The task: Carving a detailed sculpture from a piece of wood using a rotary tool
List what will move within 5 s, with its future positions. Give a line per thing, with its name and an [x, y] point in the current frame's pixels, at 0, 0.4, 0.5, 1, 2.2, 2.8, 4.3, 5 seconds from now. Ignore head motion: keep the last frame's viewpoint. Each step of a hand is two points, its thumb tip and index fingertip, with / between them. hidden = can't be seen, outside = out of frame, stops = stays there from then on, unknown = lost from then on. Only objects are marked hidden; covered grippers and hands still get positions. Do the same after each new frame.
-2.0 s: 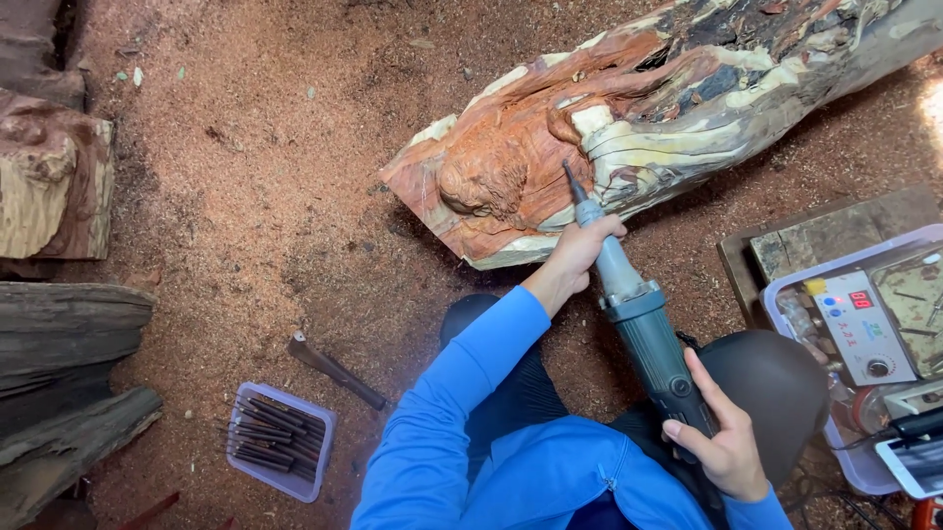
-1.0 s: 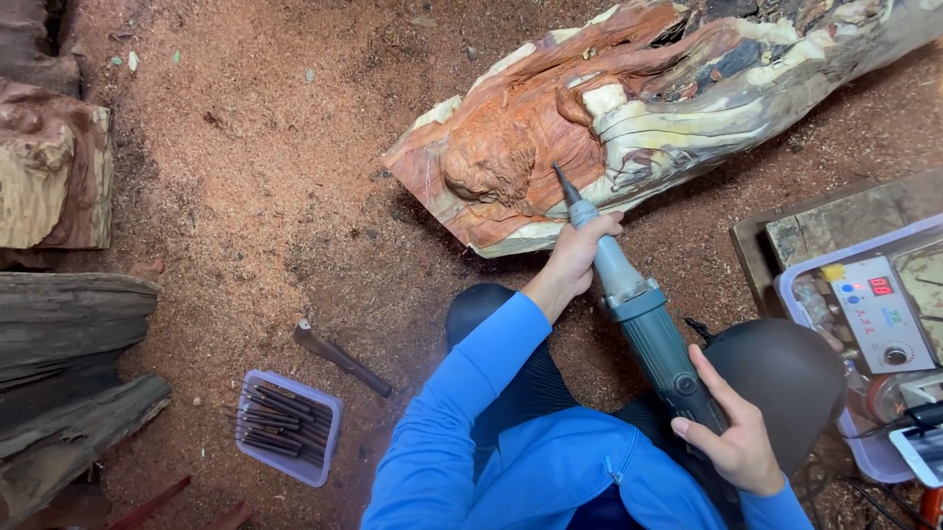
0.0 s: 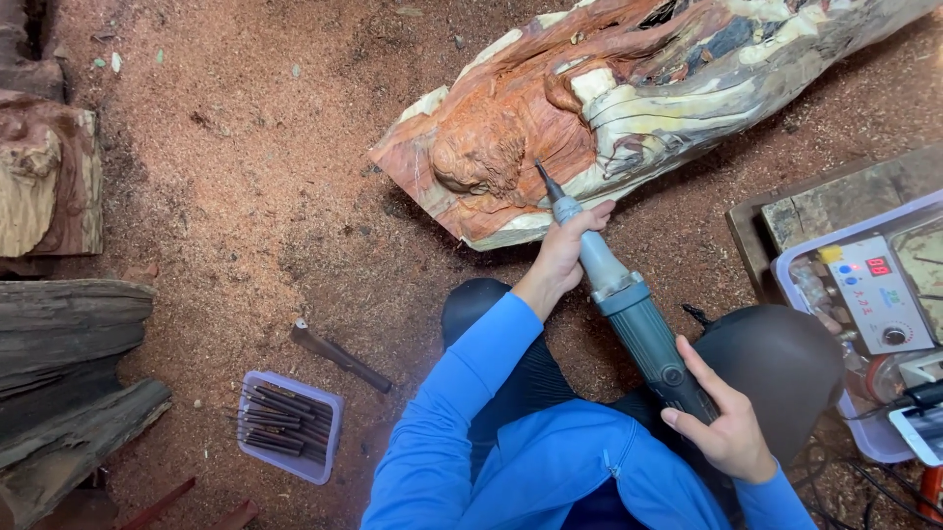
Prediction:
teal and gray rotary tool: [626, 306] [642, 299] [639, 301] [640, 300] [642, 288] [643, 289] stops
left hand: [598, 222]/[606, 204] [621, 209]/[615, 207] [616, 211]/[614, 209] [618, 213]/[616, 206] [640, 188]/[646, 190] [645, 191]/[645, 189] [651, 194]/[651, 194] [650, 191]/[651, 195]
right hand: [670, 420]/[681, 342] [681, 416]/[695, 336] [680, 419]/[692, 339] [680, 420]/[693, 341] [658, 413]/[689, 337] [654, 412]/[691, 339] [656, 421]/[697, 343] [664, 420]/[701, 339]

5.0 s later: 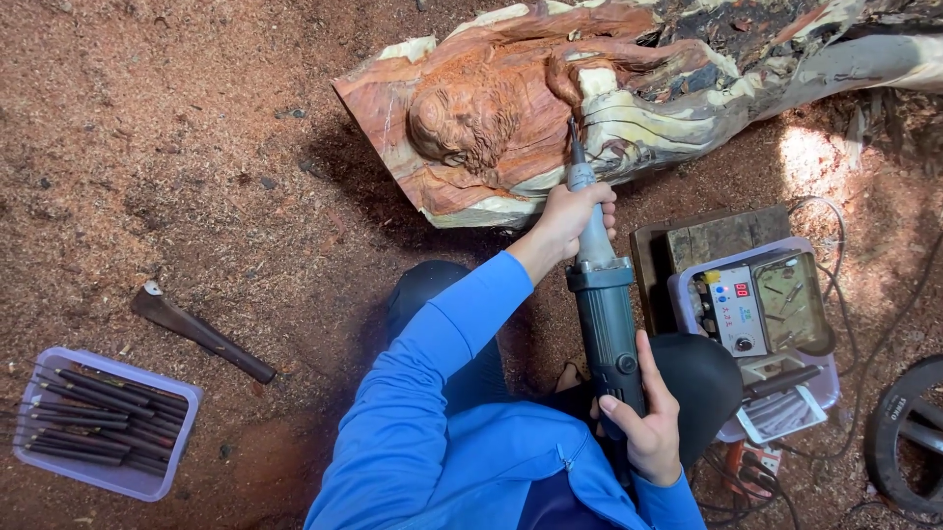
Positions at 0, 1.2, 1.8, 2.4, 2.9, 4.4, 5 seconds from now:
teal and gray rotary tool: [601, 286] [596, 295] [587, 299] stops
left hand: [610, 194]/[607, 198] [593, 205]/[590, 206] [581, 210]/[577, 211] [565, 212]/[559, 214] [569, 212]/[561, 216] [564, 211]/[557, 212] [577, 213]/[566, 207]
right hand: [610, 406]/[641, 332] [617, 412]/[638, 336] [618, 414]/[632, 335] [615, 415]/[625, 337] stops

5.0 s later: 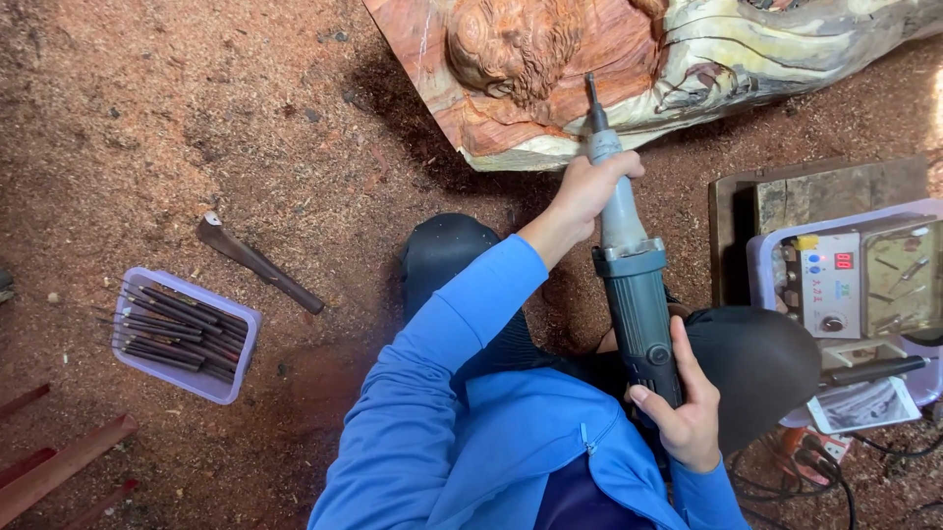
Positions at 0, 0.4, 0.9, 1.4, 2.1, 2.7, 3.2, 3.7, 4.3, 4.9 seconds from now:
teal and gray rotary tool: [631, 272] [627, 273] [620, 273] [621, 275] [629, 272] [638, 268] [633, 268] [641, 266] [665, 257] [668, 258]
left hand: [638, 171]/[625, 162] [623, 172]/[615, 171] [614, 171]/[618, 172] [621, 178]/[607, 174] [635, 176]/[618, 173] [642, 172]/[626, 163] [627, 168]/[614, 165] [642, 166]/[629, 160] [671, 153]/[661, 154] [674, 157]/[662, 159]
right hand: [637, 398]/[675, 322] [643, 400]/[673, 321] [637, 400]/[666, 321] [635, 401]/[669, 324] [639, 400]/[676, 322] [648, 395]/[681, 318] [649, 394]/[677, 316] [656, 392]/[686, 316] [671, 387]/[707, 310] [676, 389]/[710, 311]

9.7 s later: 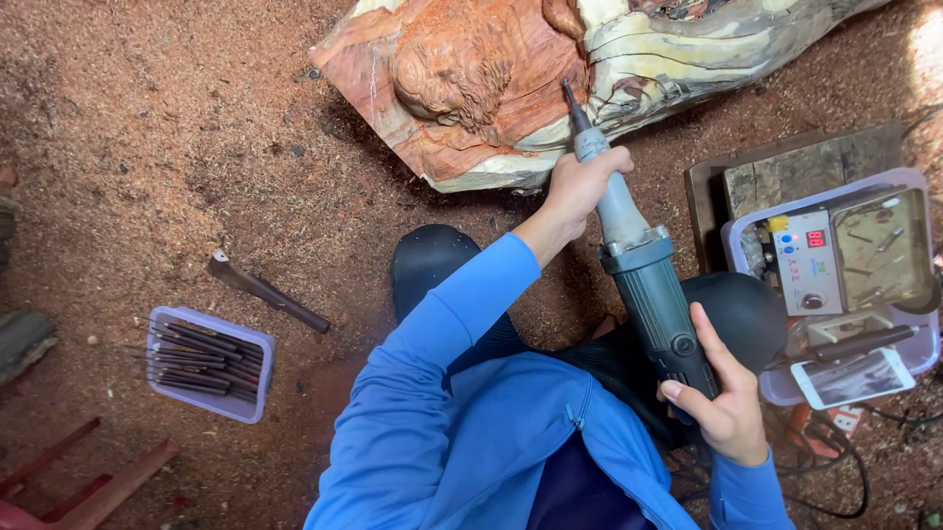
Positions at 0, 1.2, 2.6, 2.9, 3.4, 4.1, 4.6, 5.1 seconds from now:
teal and gray rotary tool: [641, 265] [637, 257] [629, 256] [618, 256] [617, 258] [603, 260] [595, 264] [592, 265]
left hand: [626, 164]/[616, 164] [624, 155]/[616, 161] [615, 158]/[608, 159] [598, 156]/[601, 140] [599, 159]/[596, 149] [582, 168]/[581, 156] [572, 172]/[580, 158] [572, 173]/[577, 161]
right hand: [673, 395]/[694, 309] [669, 390]/[693, 301] [658, 388]/[682, 303] [651, 386]/[673, 302] [650, 385]/[672, 305] [640, 387]/[656, 305] [629, 386]/[648, 307] [623, 389]/[643, 311]

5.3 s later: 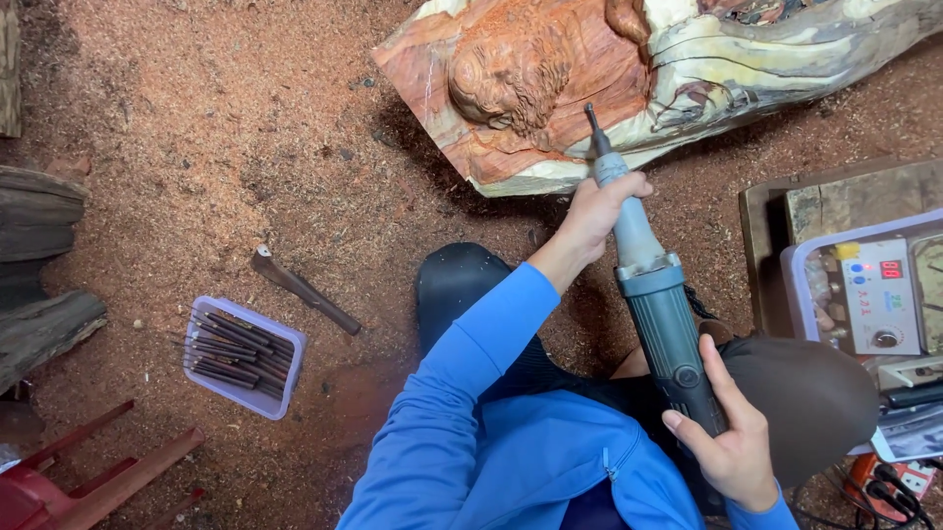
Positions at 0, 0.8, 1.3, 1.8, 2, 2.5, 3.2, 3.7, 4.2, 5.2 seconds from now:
teal and gray rotary tool: [653, 289] [665, 287] [683, 281] [693, 276] [695, 277] [690, 278] [677, 280] [682, 279] [680, 292] [687, 345]
left hand: [646, 187]/[638, 182] [656, 185]/[656, 178] [675, 175]/[667, 175] [692, 166]/[686, 172] [693, 166]/[685, 173] [686, 169]/[677, 173] [667, 174]/[663, 167] [674, 171]/[668, 165] [673, 179]/[673, 168] [683, 219]/[690, 211]
right hand: [671, 424]/[703, 343] [686, 426]/[720, 344] [703, 420]/[737, 338] [707, 418]/[746, 334] [710, 420]/[747, 333] [709, 422]/[745, 337] [704, 423]/[736, 338] [701, 422]/[737, 336] [696, 431]/[725, 341] [732, 448]/[781, 377]

